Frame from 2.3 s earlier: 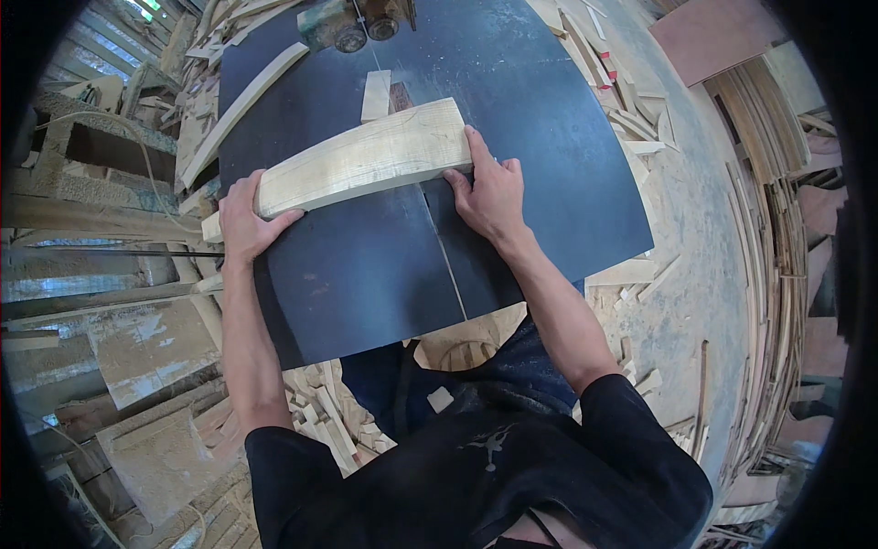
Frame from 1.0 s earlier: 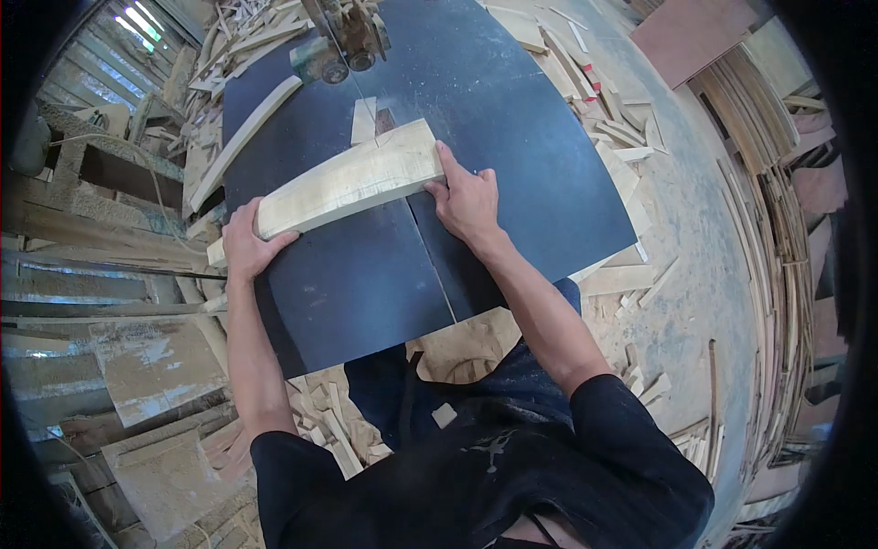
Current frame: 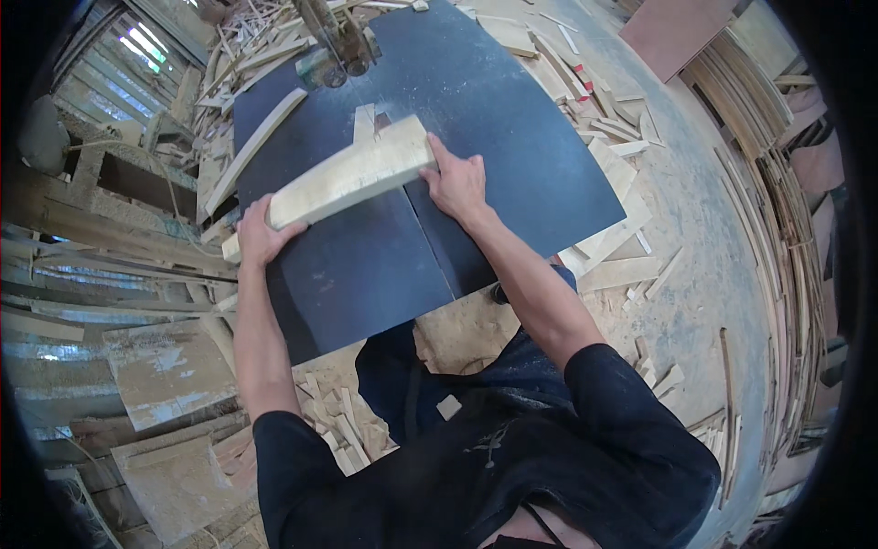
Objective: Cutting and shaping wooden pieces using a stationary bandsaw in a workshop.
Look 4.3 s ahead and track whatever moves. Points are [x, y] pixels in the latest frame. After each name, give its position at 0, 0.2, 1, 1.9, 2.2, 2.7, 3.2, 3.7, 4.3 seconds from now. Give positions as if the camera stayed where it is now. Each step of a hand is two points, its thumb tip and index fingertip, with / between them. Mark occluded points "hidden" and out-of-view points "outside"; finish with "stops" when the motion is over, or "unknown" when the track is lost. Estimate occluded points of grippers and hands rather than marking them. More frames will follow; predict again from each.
curved pale wooden plank: [340, 183] [334, 187] [333, 182] [340, 305] [383, 321] [455, 289] [452, 267] [446, 267] [448, 247]
left hand: [304, 229]/[275, 197] [298, 240]/[269, 206] [297, 233]/[265, 202] [362, 382]/[322, 372] [436, 370]/[385, 368] [505, 331]/[417, 287] [506, 307]/[419, 274] [497, 308]/[415, 272] [493, 286]/[415, 246]
right hand: [425, 174]/[431, 139] [422, 181]/[427, 145] [417, 173]/[421, 136] [436, 410]/[438, 383] [434, 441]/[424, 408] [492, 409]/[487, 387] [503, 380]/[494, 370] [494, 380]/[487, 370] [488, 358]/[482, 353]

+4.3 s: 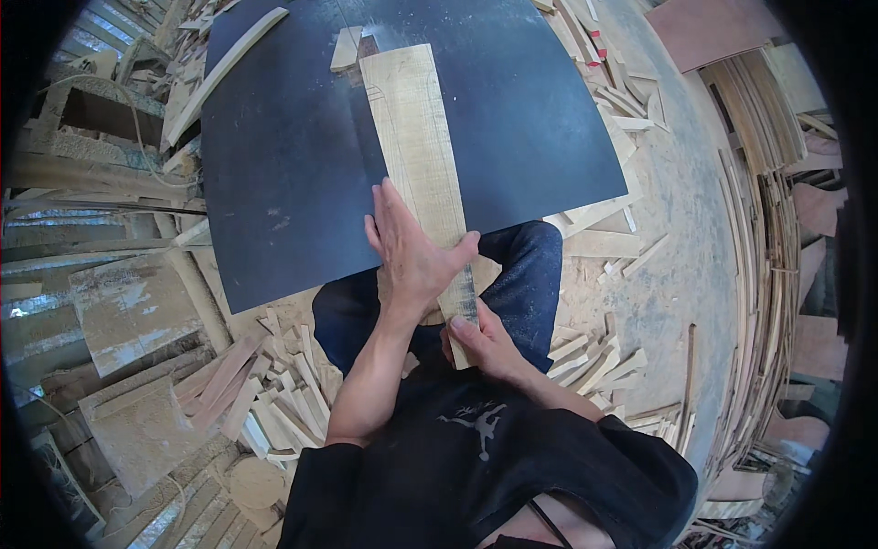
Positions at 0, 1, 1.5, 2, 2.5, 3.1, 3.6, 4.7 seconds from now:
curved pale wooden plank: [424, 189] [423, 177] [424, 171] [424, 165] [424, 160] [425, 158] stops
left hand: [470, 240]/[386, 183] [472, 233]/[385, 176] [473, 226]/[384, 170] [474, 218]/[385, 164] [475, 210]/[385, 157] [477, 205]/[387, 155] [469, 196]/[380, 146] [457, 184]/[382, 139]
right hand: [454, 321]/[448, 313] [459, 312]/[452, 304] [459, 304]/[452, 298] [460, 294]/[454, 292] [461, 286]/[454, 284] [464, 285]/[454, 278] [455, 275]/[446, 269] [446, 257]/[438, 259]

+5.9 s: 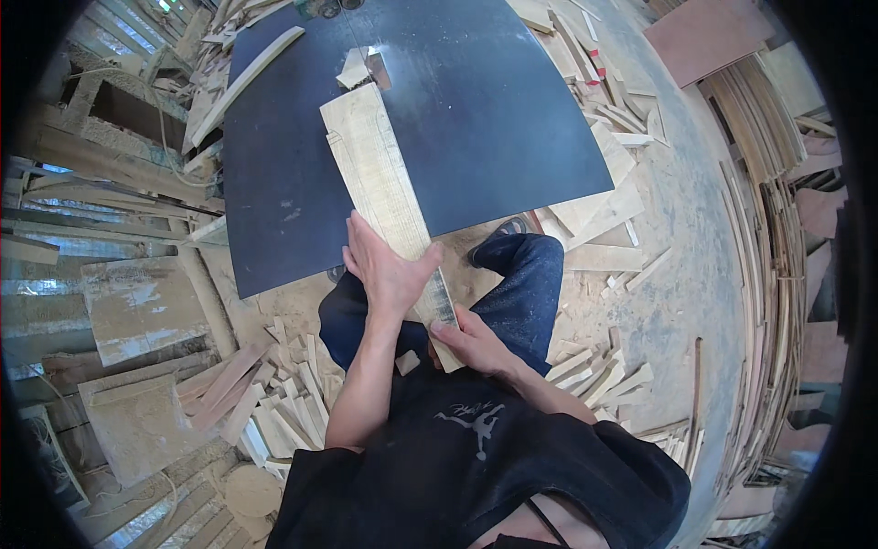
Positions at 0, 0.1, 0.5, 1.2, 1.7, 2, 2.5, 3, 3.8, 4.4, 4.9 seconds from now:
curved pale wooden plank: [390, 214] [386, 211] [374, 199] [372, 194] [371, 193] [370, 192] [370, 190] [369, 183] [364, 173] [364, 166] [368, 177]
left hand: [438, 251]/[356, 211] [433, 247]/[353, 209] [416, 236]/[352, 191] [414, 236]/[342, 189] [412, 239]/[344, 190] [410, 238]/[345, 188] [409, 232]/[344, 184] [409, 225]/[343, 177] [403, 210]/[347, 170] [403, 203]/[341, 162] [410, 210]/[344, 170]
right hand: [433, 327]/[427, 326] [428, 322]/[422, 320] [406, 314]/[404, 308] [404, 311]/[403, 303] [400, 315]/[402, 310] [399, 313]/[400, 304] [398, 309]/[398, 302] [398, 300]/[395, 286] [391, 288]/[391, 280] [392, 279]/[390, 273] [398, 287]/[393, 280]

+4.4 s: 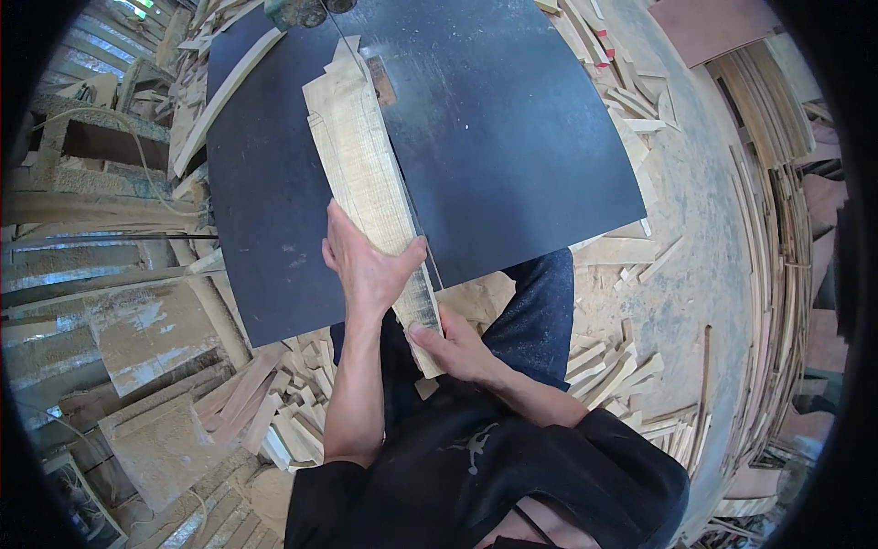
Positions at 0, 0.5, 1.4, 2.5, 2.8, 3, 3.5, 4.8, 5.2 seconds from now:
curved pale wooden plank: [372, 203] [379, 218] [470, 127] [469, 116] [468, 112] [467, 111] [466, 109] [456, 105] [455, 102]
left hand: [420, 246]/[345, 199] [429, 254]/[349, 210] [354, 162]/[333, 133] [348, 146]/[328, 121] [347, 141]/[328, 118] [345, 138]/[328, 117] [344, 133]/[326, 116] [336, 134]/[317, 122] [333, 132]/[314, 122]
right hand: [414, 329]/[411, 317] [421, 337]/[414, 324] [621, 122]/[623, 124] [616, 112]/[618, 116] [616, 112]/[618, 115] [614, 111]/[617, 116] [613, 109]/[614, 113] [604, 99]/[606, 101] [602, 96]/[604, 100]

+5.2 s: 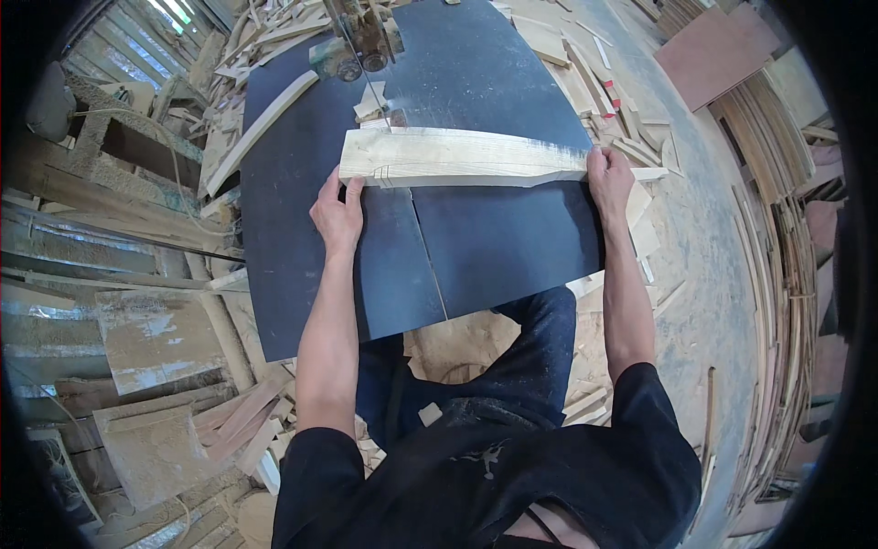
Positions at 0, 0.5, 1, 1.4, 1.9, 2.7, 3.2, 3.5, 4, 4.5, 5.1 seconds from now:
curved pale wooden plank: [466, 156] [465, 170] [460, 160] [461, 154] [467, 174] [427, 324] [426, 323] [419, 296] [416, 290] stops
left hand: [360, 176]/[344, 165] [352, 202]/[342, 193] [347, 189]/[340, 183] [347, 182]/[339, 177] [351, 208]/[341, 201] [417, 433]/[372, 404] [435, 407]/[412, 374] [426, 375]/[403, 343] [419, 371]/[398, 341] stops
right hand: [596, 149]/[599, 152] [597, 156]/[599, 158] [591, 146]/[595, 149] [589, 139]/[592, 143] [593, 151]/[595, 152] [459, 396]/[464, 380] [465, 427]/[464, 394] [454, 397]/[455, 370] [446, 398]/[452, 371] stops

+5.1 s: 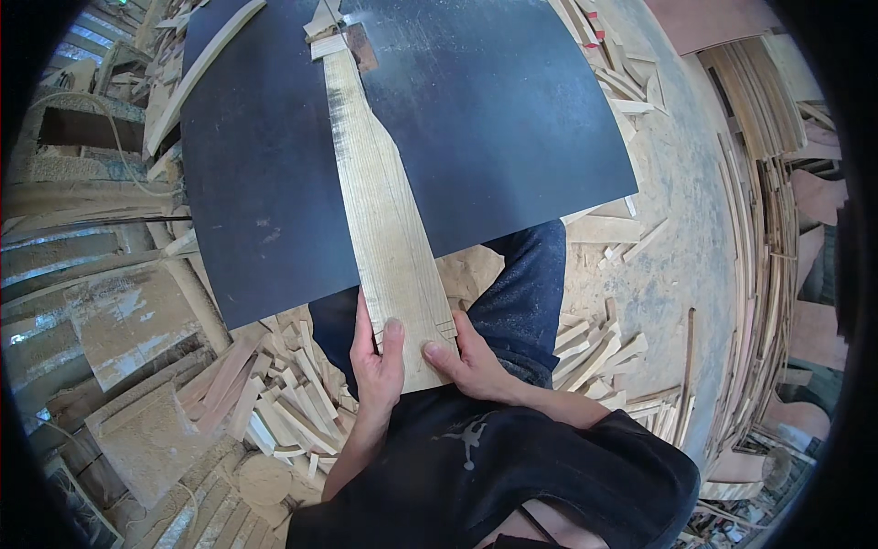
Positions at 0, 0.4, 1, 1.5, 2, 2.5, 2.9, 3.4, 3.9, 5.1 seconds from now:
curved pale wooden plank: [384, 220] [382, 219] [374, 217] [376, 211] [378, 210] [378, 207] [377, 204] [374, 195] [376, 203] [375, 190]
right hand: [428, 349]/[433, 316] [427, 347]/[434, 316] [418, 349]/[424, 318] [422, 345]/[431, 317] [424, 345]/[434, 315] [423, 341]/[433, 313] [422, 337]/[431, 310] [420, 328]/[428, 301] [427, 337]/[436, 311] [420, 323]/[430, 296]

